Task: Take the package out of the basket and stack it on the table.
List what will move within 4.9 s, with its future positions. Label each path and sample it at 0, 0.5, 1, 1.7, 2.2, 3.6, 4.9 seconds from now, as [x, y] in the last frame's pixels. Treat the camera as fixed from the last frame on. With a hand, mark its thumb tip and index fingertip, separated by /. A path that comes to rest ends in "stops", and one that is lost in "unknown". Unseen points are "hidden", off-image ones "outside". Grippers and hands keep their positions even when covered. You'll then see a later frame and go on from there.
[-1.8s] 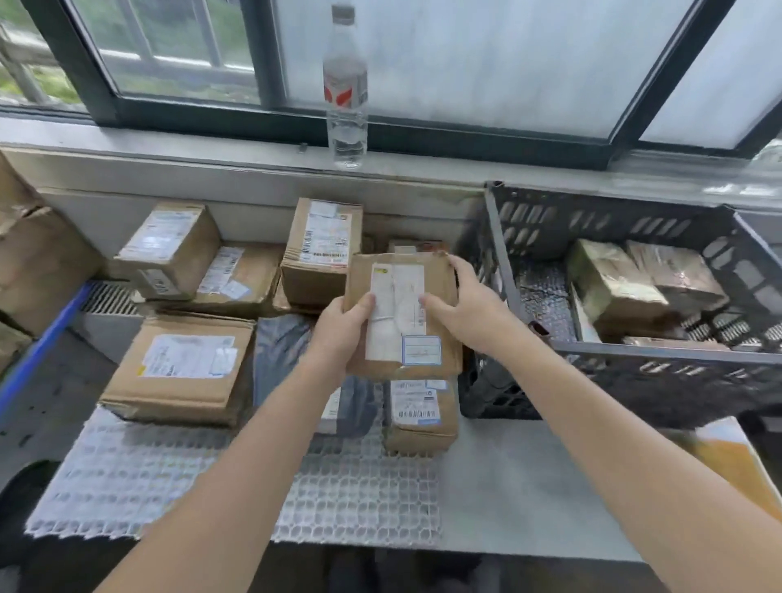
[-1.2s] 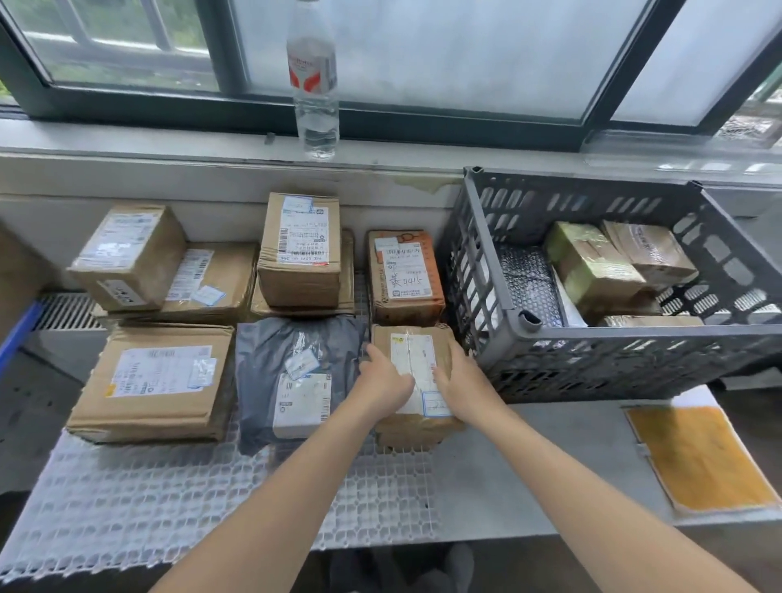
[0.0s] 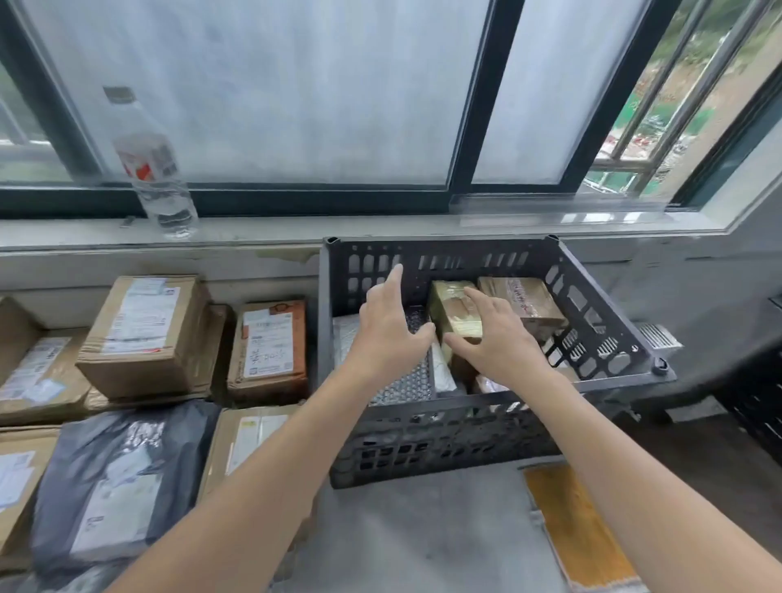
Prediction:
box wrapped in yellow tape: [457, 315] [469, 315] [487, 279] [470, 278] [454, 276] [398, 223] outside
left hand: [433, 320]/[398, 262] [458, 329]/[434, 292] [448, 308]/[423, 287] [435, 288]/[435, 249] [447, 283]/[434, 247] [371, 259]/[351, 204] outside
right hand: [445, 330]/[466, 283] [448, 329]/[480, 302] [495, 276]/[509, 256] [512, 245]/[483, 289] [493, 264]/[473, 280] [436, 230]/[424, 236] outside/[29, 353]

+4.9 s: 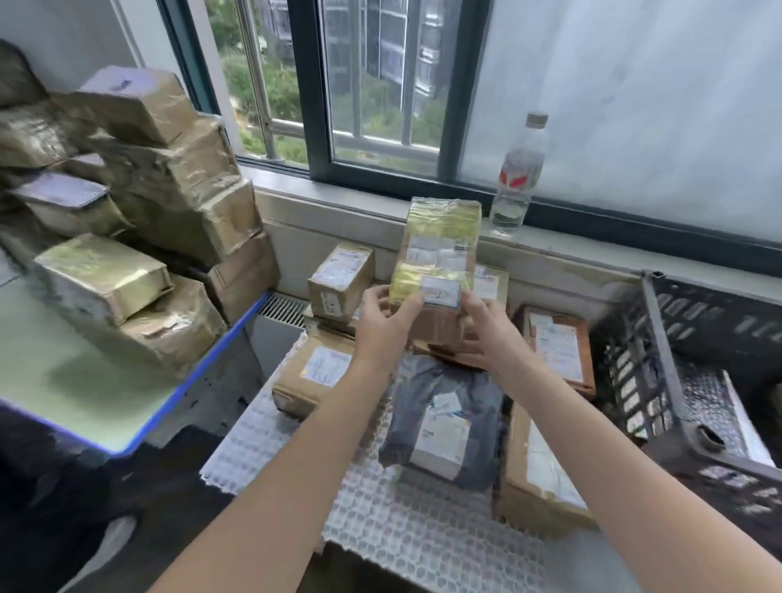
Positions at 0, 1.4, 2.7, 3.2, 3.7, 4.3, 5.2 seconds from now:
box wrapped in yellow tape: [436, 263] [476, 224] [491, 271] [495, 269] [482, 271] stops
left hand: [424, 295]/[404, 289] [436, 242]/[424, 226] [457, 262]/[456, 260] [456, 268]/[456, 256] [588, 314]/[585, 284] outside outside
right hand: [459, 283]/[460, 301] [458, 226]/[473, 241] [492, 272]/[496, 263] [515, 292]/[530, 277] [629, 337]/[656, 309] outside outside

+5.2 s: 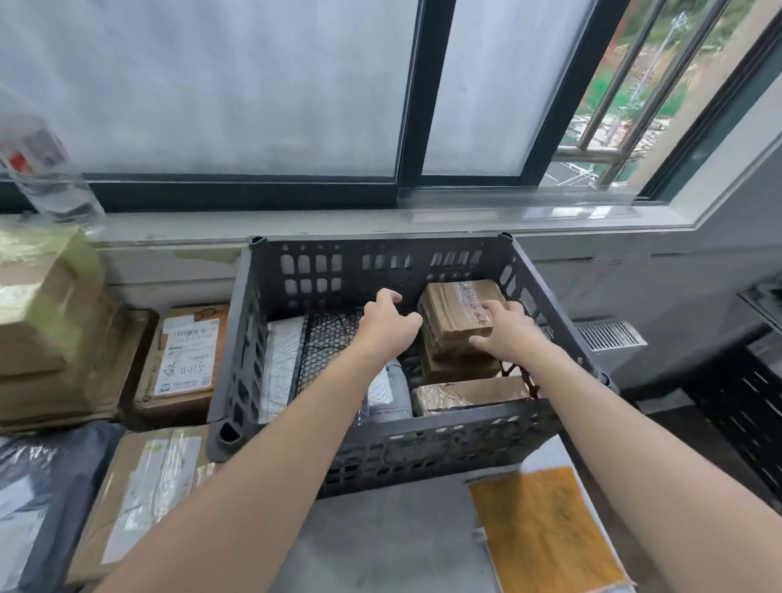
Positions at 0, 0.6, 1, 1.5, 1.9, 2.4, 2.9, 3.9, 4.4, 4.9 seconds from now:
cardboard box with red-printed tape: [462, 315] [449, 311] [438, 294] [412, 306] [397, 308] [300, 266] [90, 338] [130, 483] [119, 479] [119, 479]
left hand: [415, 314]/[400, 298] [446, 322]/[426, 305] [437, 334]/[408, 251] [383, 273]/[369, 278] [359, 261]/[356, 285] [217, 260]/[234, 290] outside/[3, 353] [73, 470]/[94, 467] [60, 395]/[40, 335] [312, 330]/[288, 276]
right hand: [469, 339]/[484, 302] [481, 321]/[478, 296] [476, 241]/[467, 250] [443, 246]/[429, 255] [409, 254]/[409, 250] [312, 255]/[332, 250] [74, 323]/[145, 289] [131, 458]/[184, 438] [83, 422]/[138, 360] [331, 346]/[354, 302]

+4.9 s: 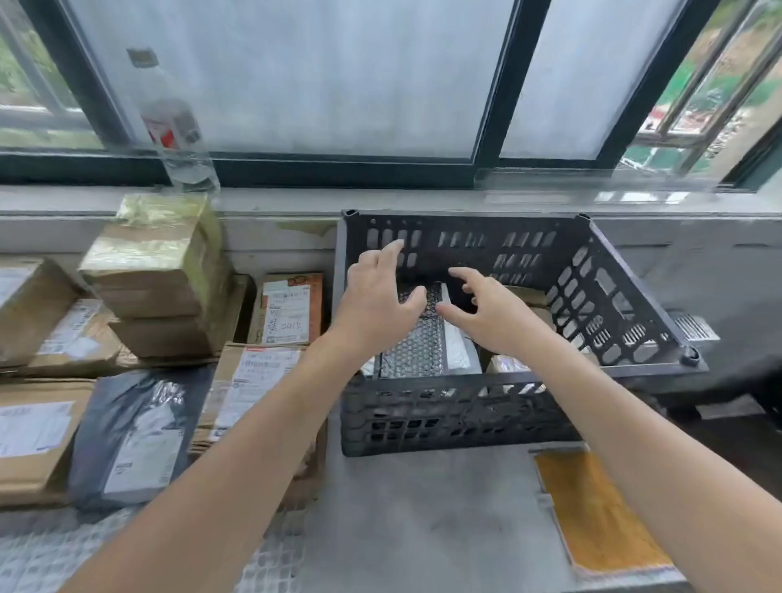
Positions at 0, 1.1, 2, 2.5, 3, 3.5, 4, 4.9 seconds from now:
black bubble mailer: [413, 345] [429, 306] [449, 257] [422, 217] [422, 194] [358, 215] [232, 271] [99, 293]
left hand: [421, 285]/[398, 238] [457, 314]/[419, 298] [438, 285]/[441, 264] [391, 189]/[410, 179] [408, 228]/[385, 210] [335, 248]/[331, 220] [216, 303]/[218, 285] [73, 350]/[72, 326]
right hand: [434, 303]/[449, 266] [445, 285]/[443, 291] [471, 248]/[468, 246] [465, 219]/[476, 179] [456, 232]/[452, 226] [376, 230]/[376, 222] [250, 276]/[254, 259] [139, 315]/[128, 302]

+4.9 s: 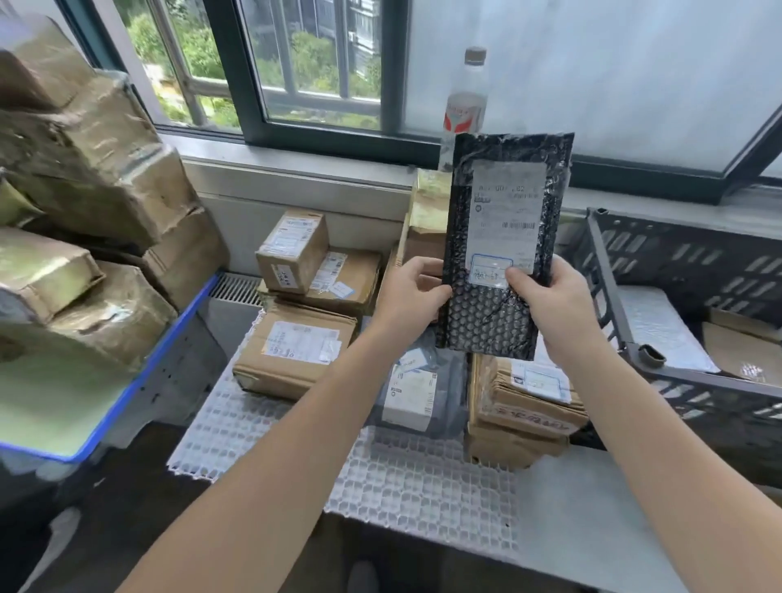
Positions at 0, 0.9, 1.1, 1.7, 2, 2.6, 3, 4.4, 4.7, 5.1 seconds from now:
box wrapped in yellow tape: [429, 214] [429, 214] [429, 214] [438, 212] [423, 186] [447, 206] [438, 205] stops
black bubble mailer: [503, 245] [512, 241] [522, 252] [489, 225] [483, 224] [497, 230] [535, 212] [529, 248] [517, 265] [522, 261]
left hand: [448, 286]/[450, 267] [406, 303]/[407, 291] [413, 295]/[415, 287] [422, 219]/[414, 223] [438, 212]/[435, 196] [425, 238]/[436, 228] [413, 224]/[422, 217] [501, 286]/[502, 276] [496, 286]/[499, 278] [503, 279]/[502, 269]
right hand: [505, 268]/[509, 256] [514, 249]/[525, 242] [528, 259]/[539, 251] [494, 228]/[487, 226] [482, 226]/[479, 234] [501, 238]/[485, 238] [534, 223]/[516, 219] [538, 253]/[543, 254] [529, 271]/[549, 279] [540, 262]/[559, 255]

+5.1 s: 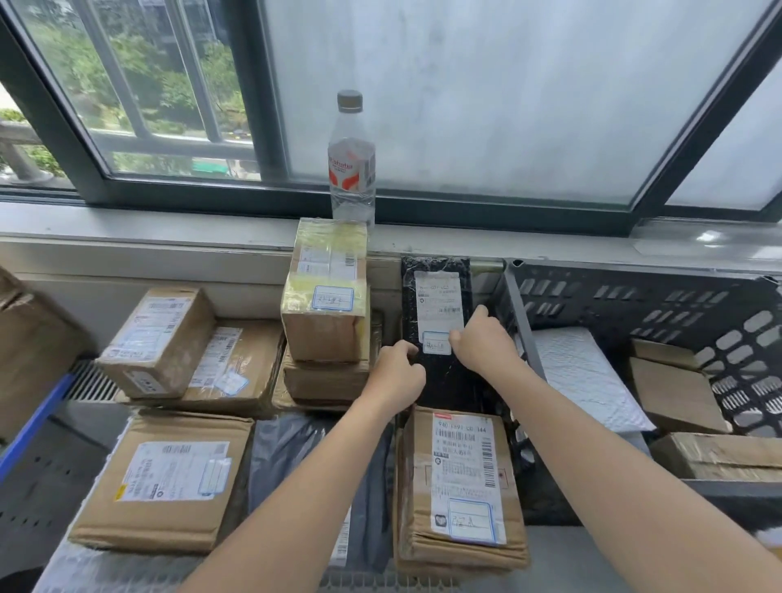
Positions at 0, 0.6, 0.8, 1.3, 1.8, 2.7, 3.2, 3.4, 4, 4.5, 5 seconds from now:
white padded mailer: [589, 379] [589, 379] [589, 379] [582, 388] [620, 356] [635, 343] [654, 304] [614, 287] [451, 321] [434, 340] [454, 349]
left hand: [417, 362]/[417, 344] [465, 333]/[467, 305] [508, 321]/[509, 291] [608, 332]/[599, 312] [650, 388]/[614, 339] [579, 316]/[581, 326] [583, 312]/[577, 302] [536, 307]/[537, 294] [420, 354]/[391, 294] [431, 370]/[428, 353] [567, 322]/[568, 287]
right hand: [459, 328]/[480, 315] [500, 310]/[510, 281] [553, 316]/[559, 289] [605, 380]/[632, 355] [639, 349]/[652, 353] [667, 313]/[665, 301] [690, 300]/[687, 311] [656, 293]/[653, 287] [481, 351]/[473, 353] [467, 354]/[466, 341] [594, 339]/[589, 315]

